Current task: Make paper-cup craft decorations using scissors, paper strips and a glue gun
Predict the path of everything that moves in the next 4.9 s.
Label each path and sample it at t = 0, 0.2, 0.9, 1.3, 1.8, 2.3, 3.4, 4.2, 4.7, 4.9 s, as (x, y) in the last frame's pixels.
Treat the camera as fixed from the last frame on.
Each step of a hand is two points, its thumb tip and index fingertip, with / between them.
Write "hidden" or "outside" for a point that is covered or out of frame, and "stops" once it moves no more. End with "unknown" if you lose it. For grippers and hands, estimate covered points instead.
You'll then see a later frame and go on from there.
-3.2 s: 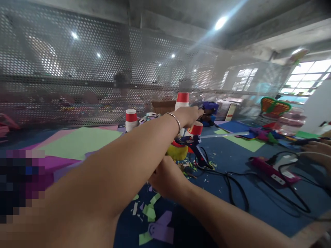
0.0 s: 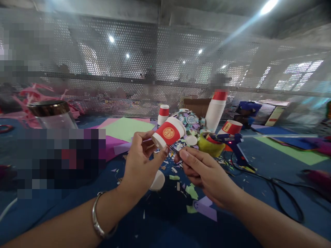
red and white paper cup: (169, 132) (170, 132) (176, 138) (177, 138) (178, 138) (180, 136) (179, 139) (177, 137) (184, 136) (181, 136)
left hand: (170, 146)/(154, 136) (169, 148)/(153, 137) (178, 154)/(162, 141) (177, 151)/(163, 141) (177, 154)/(166, 145) (175, 151)/(164, 139) (174, 160)/(170, 147) (174, 156)/(166, 146) (180, 154)/(168, 143) (178, 150)/(167, 140)
right hand: (180, 149)/(178, 163) (181, 149)/(178, 163) (180, 149)/(182, 163) (181, 149)/(182, 161) (179, 151)/(185, 165) (180, 152)/(184, 168) (180, 154)/(187, 171) (181, 156)/(186, 172) (180, 152)/(184, 168) (177, 155)/(182, 169)

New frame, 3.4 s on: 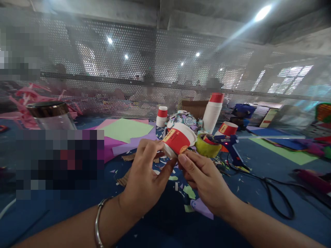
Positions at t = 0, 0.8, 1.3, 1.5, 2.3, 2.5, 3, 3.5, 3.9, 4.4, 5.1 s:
left hand: (173, 161)/(169, 148) (173, 156)/(165, 147) (179, 155)/(167, 144) (176, 151)/(166, 141) (171, 144)/(167, 143) (175, 150)/(168, 143) (178, 156)/(166, 146) (178, 157)/(168, 147) (176, 151)/(166, 143) (176, 154)/(165, 148) (176, 160)/(166, 148)

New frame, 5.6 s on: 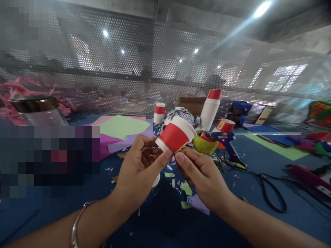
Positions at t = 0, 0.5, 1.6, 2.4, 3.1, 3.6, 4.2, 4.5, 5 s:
left hand: (173, 150)/(161, 144) (171, 157)/(161, 148) (174, 158)/(160, 141) (172, 154)/(161, 146) (171, 150)/(163, 146) (171, 151)/(163, 146) (171, 151)/(162, 145) (172, 153)/(162, 145) (175, 156)/(161, 145)

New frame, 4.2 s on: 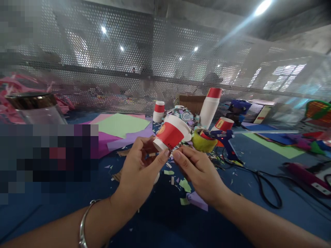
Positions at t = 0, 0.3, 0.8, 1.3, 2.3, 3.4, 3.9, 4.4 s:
left hand: (171, 148)/(161, 143) (172, 151)/(162, 143) (174, 153)/(161, 142) (168, 148)/(154, 136) (168, 144)/(158, 134) (168, 147)/(159, 143) stops
right hand: (173, 151)/(182, 169) (174, 152)/(183, 169) (177, 148)/(181, 163) (174, 148)/(179, 166) (174, 145)/(180, 163) (173, 146)/(177, 162) (172, 146)/(180, 163) (172, 146)/(165, 154)

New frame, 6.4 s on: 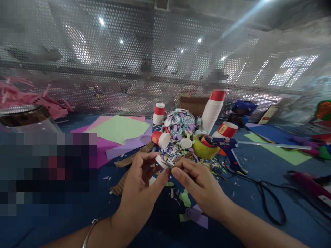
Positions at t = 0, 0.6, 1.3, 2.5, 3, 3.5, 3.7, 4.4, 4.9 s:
small metal scissors: (171, 166) (172, 165) (171, 165) (173, 168) (174, 162) (175, 160) (172, 164) (170, 170) (171, 171)
white paper cup base: (162, 162) (162, 160) (162, 160) (152, 153) (154, 159) (157, 162) (159, 162) (160, 164) (161, 165)
left hand: (170, 168)/(159, 158) (169, 166)/(160, 156) (169, 167)/(158, 157) (147, 147)/(150, 145) (151, 158)/(157, 151) (153, 167)/(158, 150) (157, 170)/(160, 150) (163, 170)/(163, 152) (164, 174)/(165, 155)
right hand: (173, 169)/(179, 182) (174, 168)/(179, 181) (174, 166)/(179, 180) (175, 173)/(182, 173) (174, 167)/(180, 169) (176, 163)/(180, 169) (173, 167)/(177, 174) (172, 169)/(181, 180) (174, 172)/(179, 183)

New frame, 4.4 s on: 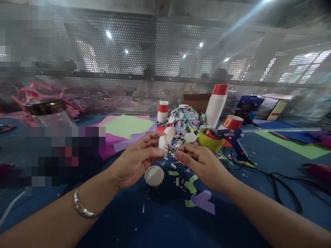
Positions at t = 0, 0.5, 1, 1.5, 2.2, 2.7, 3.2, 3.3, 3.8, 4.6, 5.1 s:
small metal scissors: (173, 153) (174, 153) (174, 153) (174, 153) (176, 151) (175, 149) (177, 151) (177, 151) (175, 160) (176, 156) (180, 152)
white paper cup base: (163, 146) (164, 146) (164, 146) (163, 146) (163, 144) (162, 148) (163, 147) (160, 145) (164, 170) (164, 173) (168, 172)
white paper cup base: (154, 176) (154, 176) (154, 176) (154, 176) (154, 176) (154, 176) (154, 176) (154, 176) (164, 179) (165, 181) (168, 179)
left hand: (166, 150)/(166, 136) (167, 154)/(168, 138) (168, 154)/(168, 137) (168, 155)/(168, 137) (166, 155)/(168, 139) (166, 157)/(171, 139) (166, 155)/(168, 139) (165, 150)/(167, 142) (178, 174)/(175, 178) (175, 182)/(168, 185) (184, 178)/(172, 182)
right hand: (175, 151)/(184, 163) (176, 152)/(183, 165) (176, 151)/(184, 165) (176, 153)/(189, 167) (178, 149)/(186, 165) (178, 150)/(186, 165) (179, 150)/(190, 164) (179, 149)/(189, 162) (169, 169)/(175, 167) (170, 165)/(175, 169) (175, 163)/(179, 167)

